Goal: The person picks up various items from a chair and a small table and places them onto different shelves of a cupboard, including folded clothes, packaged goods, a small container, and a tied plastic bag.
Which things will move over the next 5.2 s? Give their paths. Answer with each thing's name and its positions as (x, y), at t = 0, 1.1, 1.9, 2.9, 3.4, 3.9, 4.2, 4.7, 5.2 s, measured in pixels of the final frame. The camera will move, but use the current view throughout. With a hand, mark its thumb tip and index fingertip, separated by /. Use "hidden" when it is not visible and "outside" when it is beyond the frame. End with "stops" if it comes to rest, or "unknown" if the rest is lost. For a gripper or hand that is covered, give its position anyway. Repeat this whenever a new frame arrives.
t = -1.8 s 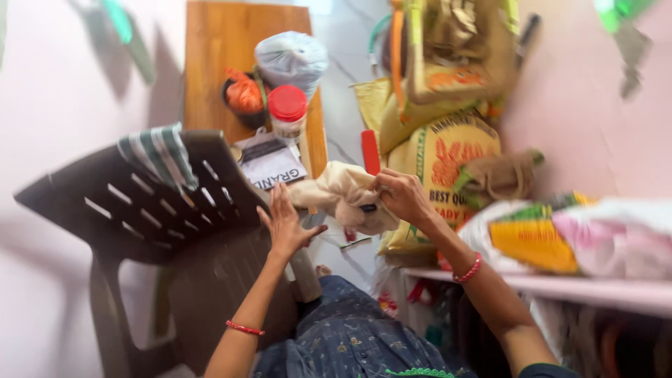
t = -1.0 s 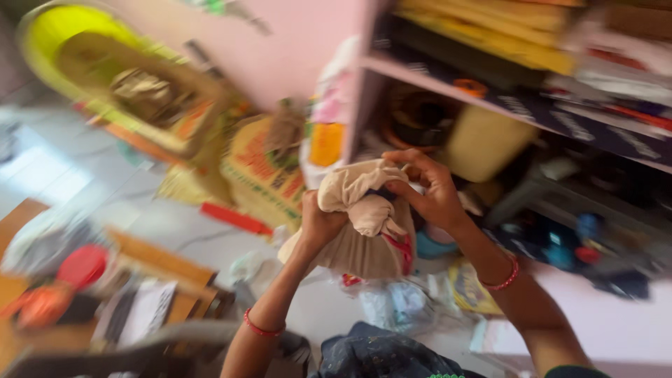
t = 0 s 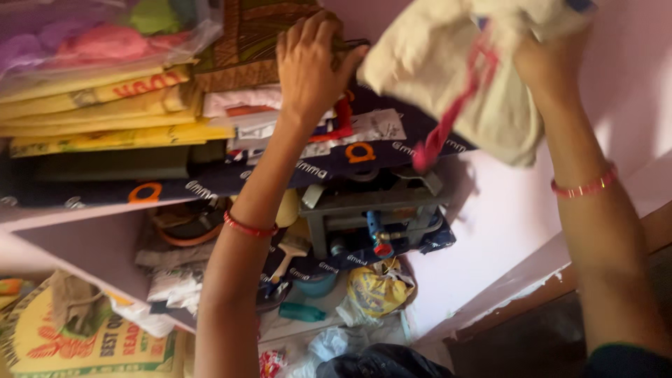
knotted cream cloth bag: (472, 73) (393, 56) hidden hidden hidden hidden hidden hidden hidden
left hand: (367, 51)/(335, 24) (335, 76)/(302, 51) (50, 377)/outside outside outside outside outside outside outside
right hand: (452, 39)/outside (399, 43)/(411, 12) (51, 325)/(29, 301) outside outside outside outside outside outside

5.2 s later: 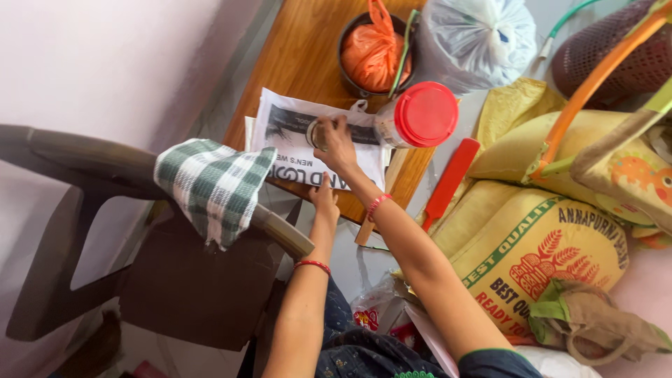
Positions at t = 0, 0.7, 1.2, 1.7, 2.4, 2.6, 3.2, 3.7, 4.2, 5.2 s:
small tin can with gold lid: (320, 134) (387, 217) outside outside outside (368, 341) (109, 89) (84, 76) (54, 103) (424, 368)
white Grand Look printed bag: (315, 147) (357, 324) hidden hidden hidden outside (170, 84) (158, 60) (149, 82) outside
folded white plastic bag: (250, 131) (250, 131) (250, 131) (250, 131) (250, 131) (250, 131) (364, 147) (346, 99) (342, 103) outside
left hand: (327, 170)/(317, 177) (346, 195)/(337, 186) (409, 337)/(412, 319) outside outside/(426, 367) (329, 280)/(347, 258) (25, 82)/(108, 40) outside/(66, 55) outside/(28, 71) (401, 328)/(421, 313)
right hand: (317, 153)/(320, 120) (372, 213)/(404, 193) (449, 359)/(486, 339) outside outside outside (366, 155)/(370, 151) (351, 112)/(367, 87) (358, 144)/(367, 135) outside

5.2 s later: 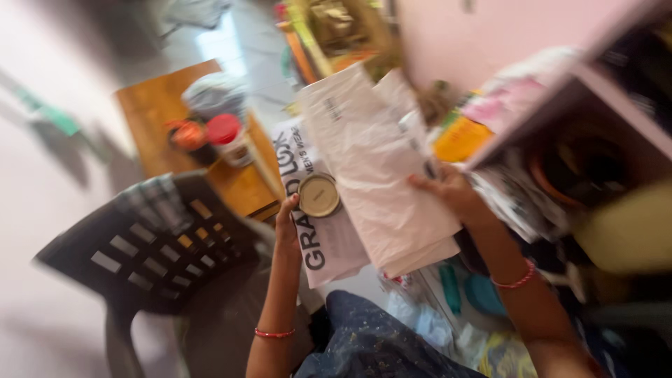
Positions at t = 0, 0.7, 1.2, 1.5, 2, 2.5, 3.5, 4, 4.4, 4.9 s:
small tin can with gold lid: (318, 196) (482, 259) (529, 305) (502, 292) outside outside outside outside stops
white Grand Look printed bag: (320, 226) (454, 311) (508, 371) outside outside outside hidden hidden hidden hidden
folded white plastic bag: (378, 168) (631, 296) (671, 339) outside outside outside outside outside outside outside
left hand: (295, 198)/(307, 188) (464, 235)/(478, 234) (534, 316)/(532, 303) (511, 315)/(517, 294) outside outside outside outside outside outside
right hand: (413, 180)/(409, 171) (647, 333)/(625, 310) outside/(669, 324) outside outside outside outside outside outside outside

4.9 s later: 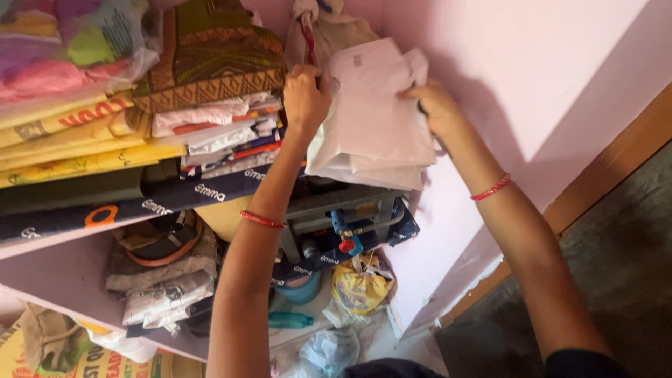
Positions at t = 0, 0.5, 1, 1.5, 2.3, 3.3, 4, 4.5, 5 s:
white Grand Look printed bag: (331, 170) (331, 170) (331, 170) (331, 170) (331, 170) (373, 155) (369, 156) (388, 116) (305, 54)
folded white plastic bag: (378, 105) (394, 113) (380, 114) (377, 117) (383, 122) (356, 193) (338, 214) (331, 183) hidden
left hand: (332, 78)/(322, 77) (374, 84)/(383, 86) (367, 121)/(345, 115) (320, 112)/(310, 96) (387, 144)/(386, 140) (393, 90)/(387, 92) (385, 168)/(338, 96) (345, 135)/(346, 111) (281, 72)/(247, 42)
right hand: (395, 91)/(391, 79) (409, 82)/(402, 86) (387, 123)/(384, 119) (397, 113)/(422, 101) (411, 105)/(404, 104) (415, 144)/(387, 145) (391, 145)/(398, 137) (446, 34)/(407, 31) (400, 20)/(351, 21)

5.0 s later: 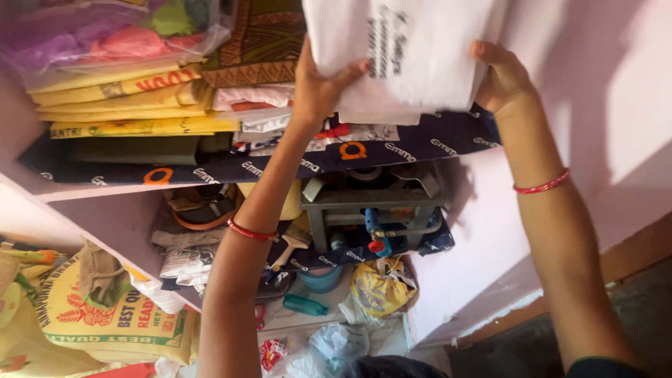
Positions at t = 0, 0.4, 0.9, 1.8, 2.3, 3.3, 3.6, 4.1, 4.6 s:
white Grand Look printed bag: (404, 53) outside (267, 9) (269, 13) outside hidden hidden hidden hidden
clear bag of colourful fabrics: (121, 37) (104, 8) outside (111, 11) (111, 11) hidden hidden hidden hidden
left hand: (364, 64)/(337, 29) (246, 45)/outside outside (251, 54)/(239, 28) (274, 38)/outside (216, 251)/(161, 230) outside outside outside
right hand: (505, 32)/(446, 25) outside (304, 21)/outside (298, 26)/outside (374, 110)/(384, 91) (230, 212)/(225, 180) (131, 353)/(108, 332) outside outside

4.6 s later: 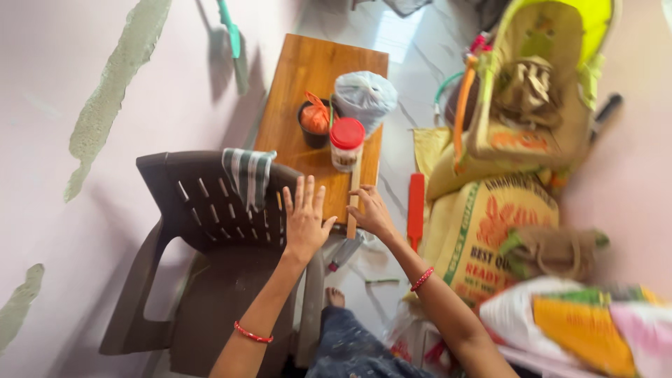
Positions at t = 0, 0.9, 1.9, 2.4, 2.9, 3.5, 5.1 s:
plastic jar with red lid: (346, 143) (355, 144) (339, 170) (348, 177) (329, 214) outside hidden
black pot with orange bag and toothbrush: (316, 120) (316, 120) (332, 129) (343, 168) (403, 236) outside hidden
left hand: (335, 219)/(320, 186) (353, 184)/(331, 161) (361, 191)/(315, 169) (366, 208)/(321, 174) (347, 252)/(301, 204) outside/(531, 353) unknown
right hand: (349, 209)/(353, 193) (352, 163)/(361, 124) (348, 136)/(346, 138) (360, 169)/(360, 177) (426, 251)/(420, 248) outside unknown

